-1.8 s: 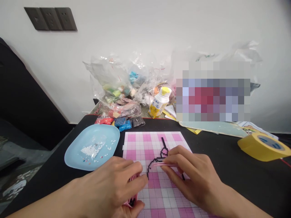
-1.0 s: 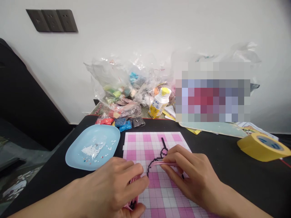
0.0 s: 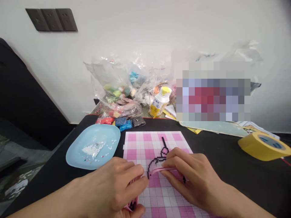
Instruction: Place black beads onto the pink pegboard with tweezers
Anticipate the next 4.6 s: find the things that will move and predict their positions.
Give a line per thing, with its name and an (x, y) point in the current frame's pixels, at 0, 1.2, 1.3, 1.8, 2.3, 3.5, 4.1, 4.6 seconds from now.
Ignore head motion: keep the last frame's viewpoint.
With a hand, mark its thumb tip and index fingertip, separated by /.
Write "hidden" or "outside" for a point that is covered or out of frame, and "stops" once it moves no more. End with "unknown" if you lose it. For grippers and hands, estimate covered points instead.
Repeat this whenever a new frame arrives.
pink tray of black beads: hidden (133, 193) (133, 193) (133, 193) (136, 187) (137, 184) (136, 187) (136, 187)
pink tweezers: (163, 170) (162, 175) (162, 175) (161, 174) (163, 176) (158, 179) (162, 176) (162, 176)
right hand: (165, 170)/(164, 169) (162, 174)/(161, 175) (162, 175)/(161, 175) (163, 174)/(161, 172) (167, 176)/(161, 173) (167, 180)/(158, 177) (164, 176)/(164, 177) (163, 177)/(162, 176)

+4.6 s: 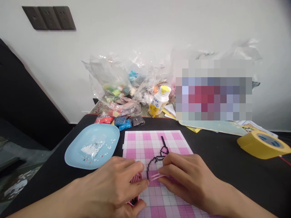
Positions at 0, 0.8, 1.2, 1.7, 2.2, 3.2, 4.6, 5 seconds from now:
pink tweezers: (161, 176) (157, 178) (156, 178) (153, 189) (152, 190) (152, 190) (161, 176) (162, 174)
left hand: (140, 192)/(146, 187) (139, 193)/(148, 177) (142, 197)/(156, 168) (142, 195)/(155, 168) (140, 200)/(154, 166) (142, 202)/(155, 166) unknown
right hand: (162, 176)/(162, 176) (166, 179)/(159, 175) (163, 179)/(156, 175) (161, 190)/(154, 186) (160, 190)/(153, 187) (159, 193)/(152, 188) (163, 175)/(163, 177) (165, 175)/(162, 174)

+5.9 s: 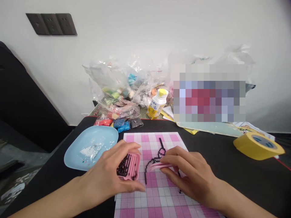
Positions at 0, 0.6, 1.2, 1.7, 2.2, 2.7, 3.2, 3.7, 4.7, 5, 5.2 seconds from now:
pink tray of black beads: (129, 166) (125, 155) (125, 155) (123, 151) (123, 154) (122, 153) (122, 151) (126, 155) (124, 152) (128, 166) (125, 157)
left hand: (141, 179)/(138, 146) (140, 168)/(134, 133) (145, 169)/(134, 130) (144, 165)/(128, 124) (145, 169)/(129, 124) (144, 169)/(132, 131) (148, 175)/(127, 125) (149, 168)/(133, 129) (149, 175)/(130, 128) (151, 181)/(132, 128) (150, 178)/(130, 128)

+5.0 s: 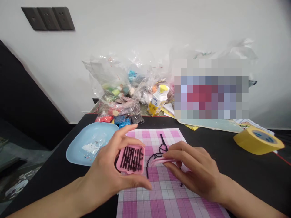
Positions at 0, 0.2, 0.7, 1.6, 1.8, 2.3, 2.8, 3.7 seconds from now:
pink tray of black beads: (130, 159) (128, 151) (127, 152) (126, 151) (127, 151) (123, 146) (124, 147) (128, 152)
pink tweezers: (165, 160) (164, 160) (164, 161) (163, 161) (164, 160) (164, 161) (163, 161) (168, 150)
left hand: (154, 173)/(134, 123) (152, 171)/(132, 123) (150, 169)/(131, 123) (147, 162)/(128, 120) (148, 166)/(129, 120) (148, 161)/(125, 117) (147, 163)/(123, 116) (150, 173)/(139, 141)
right hand: (166, 160)/(164, 157) (166, 160)/(164, 158) (166, 160)/(163, 158) (166, 159)/(163, 158) (167, 161)/(163, 158) (166, 160)/(163, 158) (166, 161)/(162, 158) (173, 153)/(165, 148)

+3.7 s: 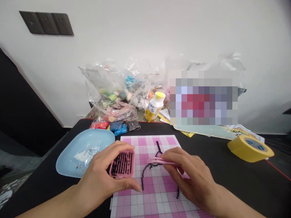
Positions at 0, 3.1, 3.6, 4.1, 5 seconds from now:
pink tray of black beads: (123, 164) (120, 167) (120, 168) (120, 169) (124, 164)
pink tweezers: (164, 162) hidden hidden hidden (168, 173)
left hand: (145, 188)/(135, 152) (142, 181)/(129, 163) (142, 183)/(126, 168) (143, 187)/(125, 171) (142, 181)/(132, 155)

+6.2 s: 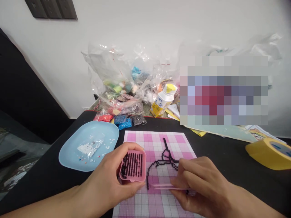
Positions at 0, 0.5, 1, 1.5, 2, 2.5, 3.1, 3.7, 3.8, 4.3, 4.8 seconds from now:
pink tray of black beads: (133, 166) (135, 170) (139, 181) (139, 183) (140, 183) (133, 165) (133, 162) (134, 163) stops
pink tweezers: (170, 187) (176, 166) (165, 180) (163, 177) (165, 175) (169, 180) (168, 189) (166, 189) stops
left hand: (141, 180)/(145, 159) (150, 192)/(144, 160) (151, 207)/(147, 171) (148, 207)/(148, 173) (150, 208)/(148, 173) (143, 176)/(141, 156) (142, 172)/(142, 150) (142, 174)/(143, 153) stops
right hand: (175, 183)/(177, 188) (186, 170)/(177, 167) (171, 182)/(167, 177) (168, 180)/(164, 174) (170, 177)/(167, 174) (175, 179)/(172, 178) (173, 191)/(171, 187) (170, 190)/(169, 186) (169, 189)/(169, 186) (169, 190)/(167, 185) (168, 189)/(167, 185)

